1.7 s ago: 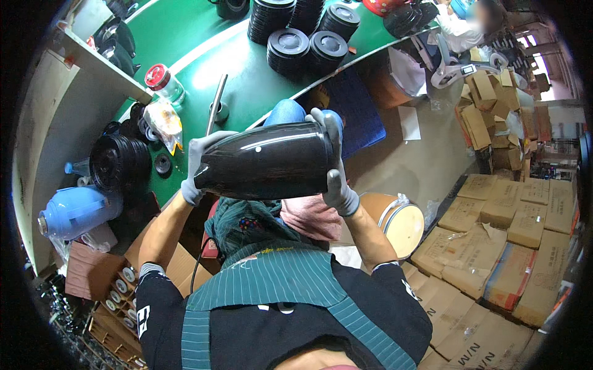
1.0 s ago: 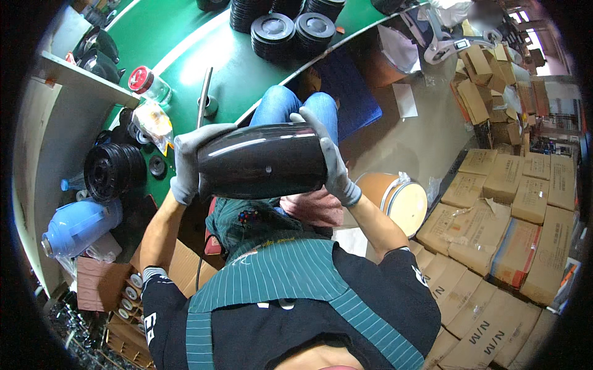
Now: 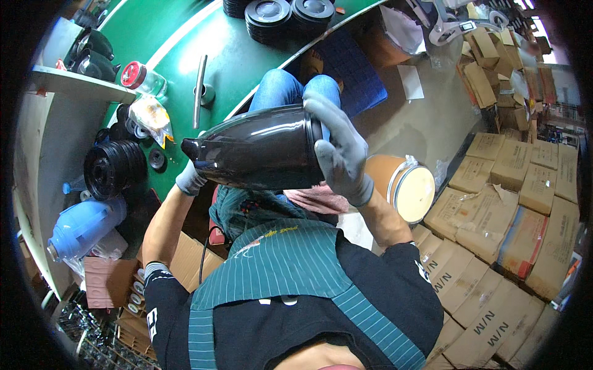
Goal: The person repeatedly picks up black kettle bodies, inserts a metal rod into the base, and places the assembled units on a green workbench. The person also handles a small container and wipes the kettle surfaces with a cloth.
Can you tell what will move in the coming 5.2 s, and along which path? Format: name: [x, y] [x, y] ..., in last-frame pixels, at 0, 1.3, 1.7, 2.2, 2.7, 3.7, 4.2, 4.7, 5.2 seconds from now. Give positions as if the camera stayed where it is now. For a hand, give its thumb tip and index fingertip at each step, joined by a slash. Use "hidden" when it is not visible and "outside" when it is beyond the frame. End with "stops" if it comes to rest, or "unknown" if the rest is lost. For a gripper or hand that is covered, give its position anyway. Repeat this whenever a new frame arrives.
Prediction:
black kettle body: [255, 150] [260, 141] [258, 125] [259, 136] [251, 157] [260, 142] [260, 141] [264, 139] [277, 130]
round black base cap: [316, 143] [330, 129] [318, 102] [324, 126] [306, 156] [328, 131] [331, 129] [326, 121] [337, 110]
left hand: [221, 154]/[226, 140] [229, 143]/[230, 126] [216, 125]/[208, 102] [232, 134]/[230, 109] [228, 153]/[244, 138] [229, 137]/[230, 120] [224, 131]/[226, 113] [225, 131]/[221, 109] [232, 128]/[229, 98]
right hand: [319, 144]/[313, 99] [341, 150]/[329, 93] [328, 111]/[310, 87] [326, 153]/[315, 99] [292, 221]/[299, 130] [323, 166]/[324, 94] [338, 148]/[325, 93] [331, 115]/[315, 84] [343, 103]/[324, 78]

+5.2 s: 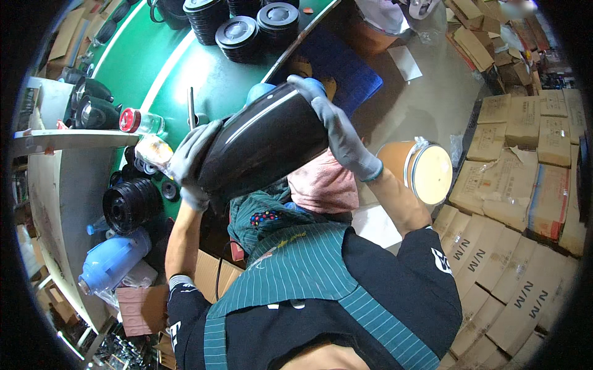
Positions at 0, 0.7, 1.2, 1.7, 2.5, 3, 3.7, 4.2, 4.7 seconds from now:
black kettle body: [261, 143] [287, 153] [291, 154] [294, 162] [326, 150] [302, 154] [281, 144] [289, 155] [286, 153]
round black base cap: [313, 111] [300, 111] [291, 124] [295, 136] [353, 126] [351, 144] [313, 121] [302, 125] [294, 117]
left hand: [222, 150]/[214, 124] [274, 178]/[258, 146] [271, 183]/[269, 151] [269, 178]/[273, 160] [301, 182]/[299, 158] [249, 140]/[274, 135] [248, 138]/[267, 132] [289, 189]/[284, 150] [285, 174]/[287, 151]
right hand: [315, 103]/[294, 83] [305, 105]/[294, 93] [296, 108]/[294, 93] [306, 116]/[297, 105] [359, 117]/[342, 106] [351, 174]/[348, 106] [361, 116]/[329, 104] [352, 118]/[330, 109] [329, 132]/[321, 102]

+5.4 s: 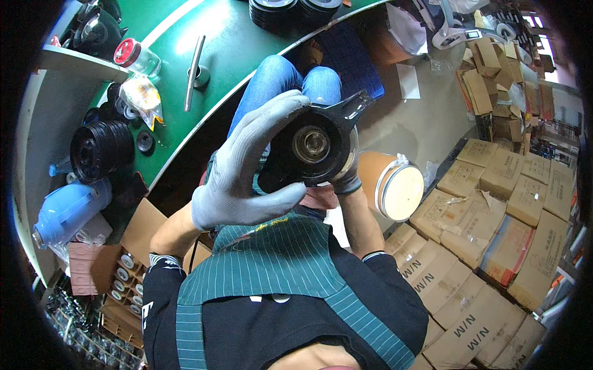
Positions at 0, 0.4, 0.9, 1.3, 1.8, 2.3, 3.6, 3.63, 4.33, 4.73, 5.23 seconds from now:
black kettle body: [313, 143] [311, 136] [311, 137] [307, 119] [263, 168] [228, 118] [212, 122] [216, 128] [132, 186] [116, 283] [123, 287]
round black base cap: hidden hidden hidden [377, 126] [281, 192] [266, 115] [245, 50] stops
silver glass flask liner: [311, 144] [305, 138] hidden hidden hidden hidden hidden hidden [282, 108] [252, 128] [195, 177]
left hand: [297, 187]/[299, 101] [308, 195]/[301, 146] [304, 185]/[288, 147] [262, 84]/[288, 80] [264, 123]/[286, 139] [182, 100]/[216, 92] [161, 122]/[157, 110] [174, 131]/[165, 113] [129, 263]/[120, 235] [132, 274]/[139, 286] [139, 284]/[135, 275]
right hand: [351, 125]/[318, 110] [361, 118]/[320, 110] [330, 146]/[340, 121] [358, 123]/[365, 79] [294, 221]/[248, 207] [276, 147]/[248, 74] [260, 83]/[223, 93] [261, 86]/[223, 95] [268, 143]/[258, 114] [263, 110]/[231, 125] [197, 181]/[182, 163]

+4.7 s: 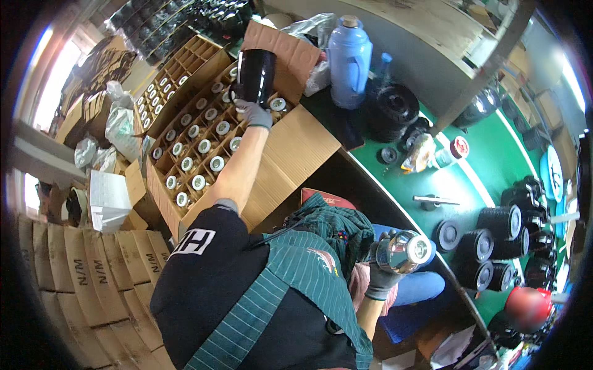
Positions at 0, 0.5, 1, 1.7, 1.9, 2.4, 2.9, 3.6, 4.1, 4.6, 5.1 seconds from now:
black kettle body: [255, 76] [265, 89] stops
silver glass flask liner: [401, 252] [378, 209] [348, 187] [159, 164] [169, 158] hidden hidden hidden hidden hidden hidden
black kettle body: [479, 105] [479, 105] [479, 105] [479, 105] [479, 105] [479, 105] [479, 105] [492, 120] [483, 249] [425, 271] [419, 229]
left hand: [265, 101]/[249, 102] [276, 115]/[278, 111] [313, 187]/[321, 173] [158, 165]/[159, 170] [171, 157]/[167, 161] [225, 127]/[224, 121] [474, 166]/[475, 160] [480, 122]/[488, 120] [458, 230]/[468, 236] [397, 239]/[427, 239] [410, 207]/[420, 205]
right hand: [415, 259]/[403, 235] [379, 213]/[387, 198] [382, 196]/[370, 180] [364, 215]/[363, 209] [365, 215]/[366, 211] [358, 212]/[361, 209] [455, 313]/[459, 323] [415, 287]/[419, 284] [447, 266]/[475, 252] [406, 295]/[412, 297] [426, 270]/[423, 264]

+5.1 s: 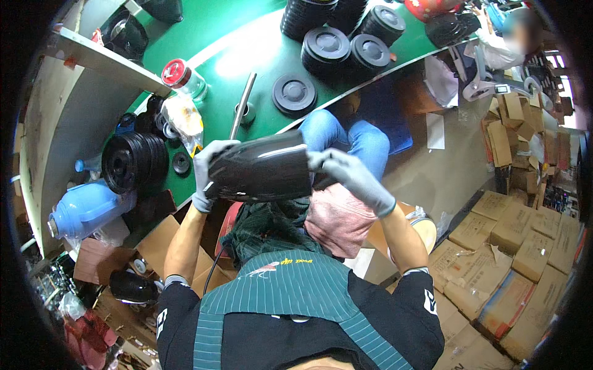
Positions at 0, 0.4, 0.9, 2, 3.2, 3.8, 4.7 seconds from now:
round black base cap: [294, 94] [286, 93] [299, 153] [360, 190] [346, 205] [366, 182] [321, 183]
black kettle body: [259, 168] [236, 166] [251, 170] [291, 185] [298, 201] [311, 187] [310, 223]
metal T-handle wrench: [244, 108] [244, 108] [244, 108] [244, 108] [244, 108] [244, 108] [304, 126]
left hand: [236, 161]/[236, 144] [225, 177]/[227, 163] [234, 172]/[238, 157] [258, 168]/[260, 152] [273, 186]/[290, 171] [274, 177]/[287, 153] [292, 141]/[294, 113]
right hand: [319, 166]/[310, 163] [274, 105]/[290, 71] [293, 191]/[296, 120] [348, 218]/[366, 151] [354, 177]/[323, 177] [373, 174]/[357, 148] [391, 164]/[367, 140]

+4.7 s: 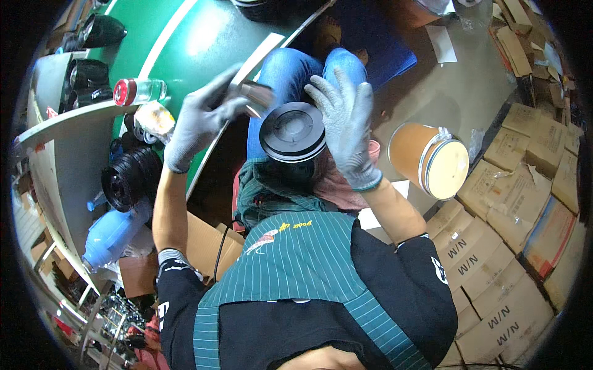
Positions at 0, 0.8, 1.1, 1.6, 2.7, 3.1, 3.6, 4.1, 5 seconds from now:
round black base cap: [294, 132] [310, 155] [295, 162] [302, 163] [290, 144] [286, 138] [288, 147] [289, 162] [323, 142]
metal T-handle wrench: [248, 81] [298, 135] [296, 150] [309, 148] [282, 126] [273, 119] [281, 134] [289, 153] [203, 81]
left hand: [242, 101]/[236, 73] [322, 160]/[288, 99] [253, 99]/[261, 80] [354, 83]/[350, 106] [294, 130]/[287, 132] [285, 144]/[258, 153] [276, 150]/[257, 148] [263, 149]/[259, 130] [210, 91]/[197, 96]
right hand: [364, 85]/[331, 66] [299, 85]/[281, 90] [363, 149]/[339, 150] [308, 238]/[315, 224] [315, 43]/[255, 49] [272, 57]/[251, 68] [307, 63]/[318, 86] [359, 154]/[353, 179] [321, 200]/[329, 133]

